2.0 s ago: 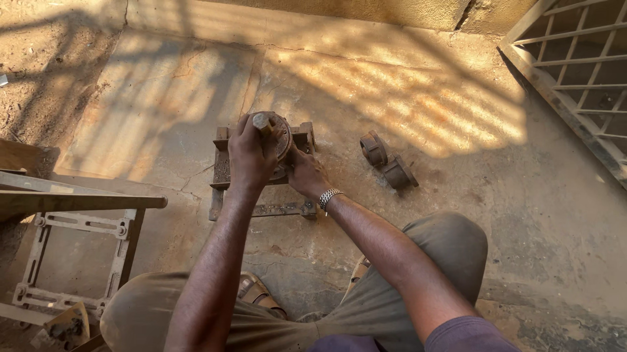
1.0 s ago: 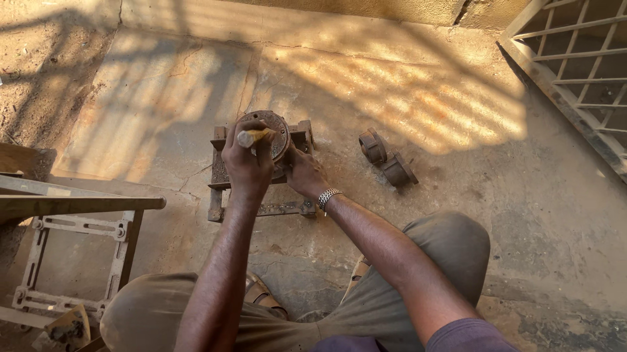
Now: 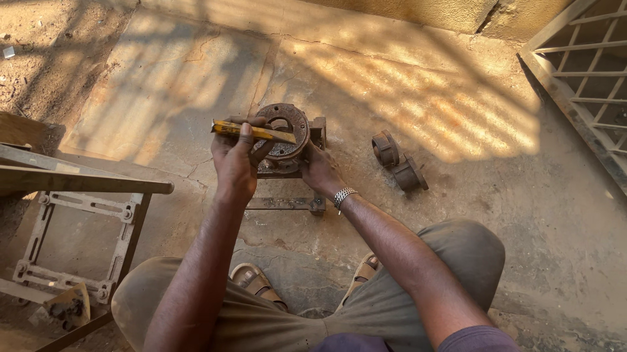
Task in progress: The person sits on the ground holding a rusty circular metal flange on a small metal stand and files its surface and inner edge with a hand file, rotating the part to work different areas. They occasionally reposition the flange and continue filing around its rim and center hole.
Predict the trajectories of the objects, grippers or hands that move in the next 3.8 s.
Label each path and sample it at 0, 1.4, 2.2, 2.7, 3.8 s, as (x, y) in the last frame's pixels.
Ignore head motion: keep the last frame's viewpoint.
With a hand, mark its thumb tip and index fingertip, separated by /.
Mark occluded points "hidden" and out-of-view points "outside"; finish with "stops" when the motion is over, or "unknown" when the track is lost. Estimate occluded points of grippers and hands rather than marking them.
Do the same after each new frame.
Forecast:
yellow chisel-like hand file: (254, 132) (277, 142) (269, 137) (276, 138) (291, 150)
left hand: (245, 124)/(242, 119) (292, 136)/(285, 130) (287, 132)/(278, 127) (292, 133)/(284, 128) (304, 145)/(297, 140)
right hand: (298, 158)/(297, 133) (301, 161)/(299, 142) (300, 162)/(300, 140) (300, 162)/(299, 141) (299, 158)/(300, 147)

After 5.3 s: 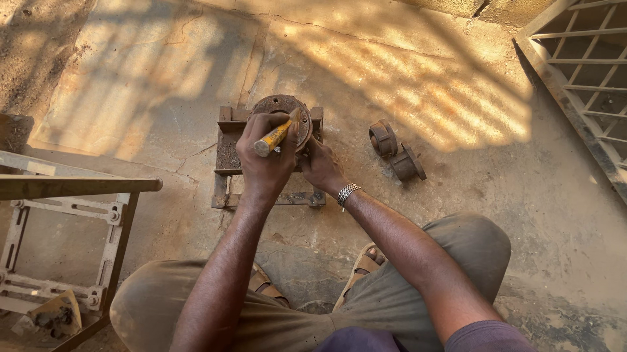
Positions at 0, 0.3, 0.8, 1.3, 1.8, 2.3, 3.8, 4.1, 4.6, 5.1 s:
yellow chisel-like hand file: (277, 134) (279, 137) (270, 133) (276, 133) (276, 134) (282, 136) (272, 134) (273, 134) (277, 128) (269, 125)
left hand: (295, 126)/(287, 123) (293, 128)/(286, 126) (287, 123)/(280, 122) (293, 126)/(287, 123) (292, 127)/(286, 125) (296, 134)/(288, 130) (290, 123)/(282, 121) (289, 122)/(282, 123) (294, 121)/(287, 126) (284, 120)/(277, 127)

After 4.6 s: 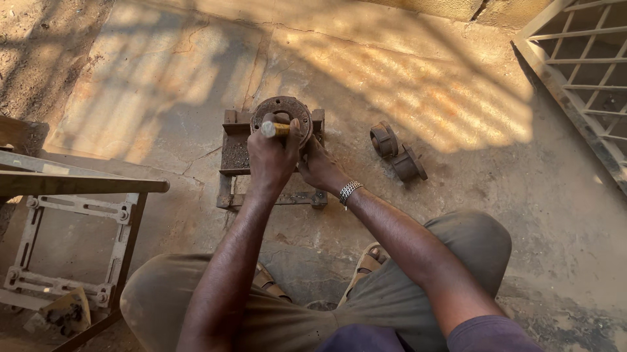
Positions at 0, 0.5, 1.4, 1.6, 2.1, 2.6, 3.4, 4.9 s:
yellow chisel-like hand file: (279, 129) (272, 126) (280, 122) (286, 123) (272, 118) (262, 114) (269, 126) (280, 132)
left hand: (296, 122)/(290, 127) (286, 121)/(280, 128) (295, 111)/(287, 119) (295, 115)/(286, 123) (286, 114)/(282, 120) (276, 109)/(273, 118) (285, 124)/(279, 117) (293, 124)/(285, 120)

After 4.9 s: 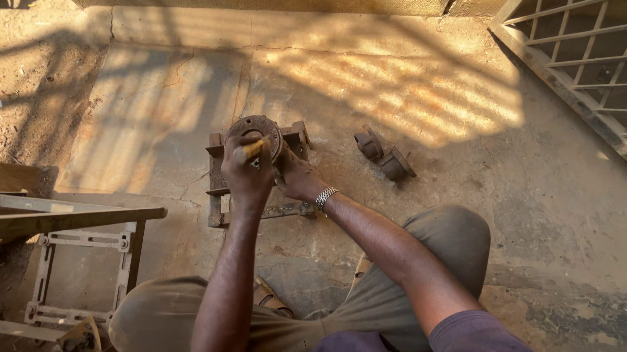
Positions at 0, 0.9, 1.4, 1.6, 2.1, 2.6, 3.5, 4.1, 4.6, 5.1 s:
yellow chisel-like hand file: (252, 150) (237, 147) (237, 146) (245, 145) (235, 142) (228, 135) (238, 138) (253, 149) (252, 143) (248, 139)
left hand: (264, 141)/(254, 138) (252, 138)/(243, 139) (253, 138)/(245, 139) (260, 141)/(250, 141) (243, 135)/(237, 140) (236, 128)/(229, 133) (255, 134)/(245, 132) (257, 138)/(252, 136) (262, 137)/(255, 132) (265, 137)/(258, 133)

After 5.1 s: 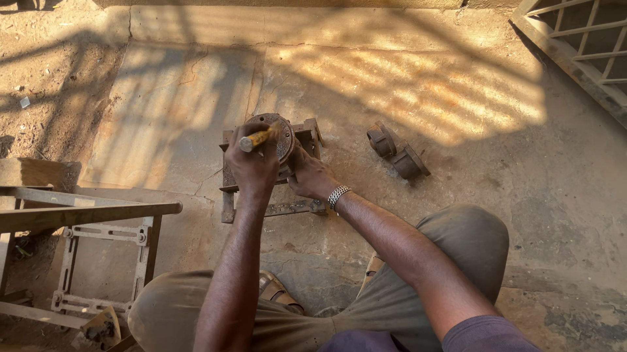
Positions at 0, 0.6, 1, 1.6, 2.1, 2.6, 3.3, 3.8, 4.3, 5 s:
yellow chisel-like hand file: (261, 137) (266, 125) (289, 132) (321, 120) (311, 137) (313, 145) (306, 139) (311, 135) (315, 119) (303, 128)
left hand: (278, 135)/(270, 131) (281, 126)/(264, 120) (296, 136)/(281, 123) (293, 166)/(272, 147) (296, 162)/(275, 144) (294, 164)/(273, 146) (299, 168)/(273, 147) (296, 169)/(271, 146) (295, 165)/(270, 141) (301, 160)/(275, 134)
right hand: (290, 175)/(288, 144) (300, 145)/(303, 117) (282, 135)/(284, 126) (312, 115)/(310, 117) (299, 134)/(304, 138) (299, 140)/(306, 146) (290, 136)/(296, 140) (295, 131)/(300, 135) (298, 113)/(302, 120) (288, 126)/(294, 128)

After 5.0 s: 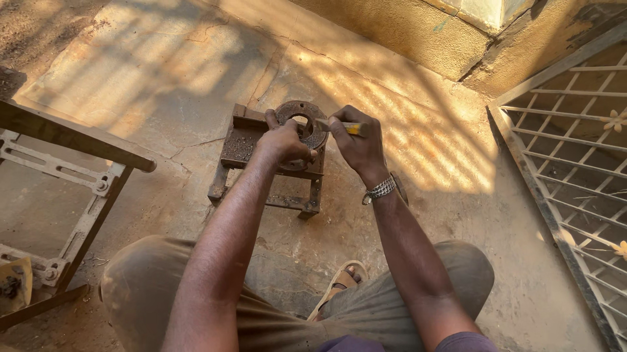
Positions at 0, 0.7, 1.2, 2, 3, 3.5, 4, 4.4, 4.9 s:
yellow chisel-like hand file: (342, 127) (339, 122) (337, 122) (357, 126) (358, 135) (358, 129) (356, 131) stops
right hand: (331, 120)/(332, 125) (326, 119)/(331, 124) (326, 119)/(331, 129) (347, 112)/(344, 120) (348, 119)/(343, 127) (350, 114)/(349, 124) (347, 114)/(347, 124) (343, 116)/(344, 128) (342, 116)/(341, 127)

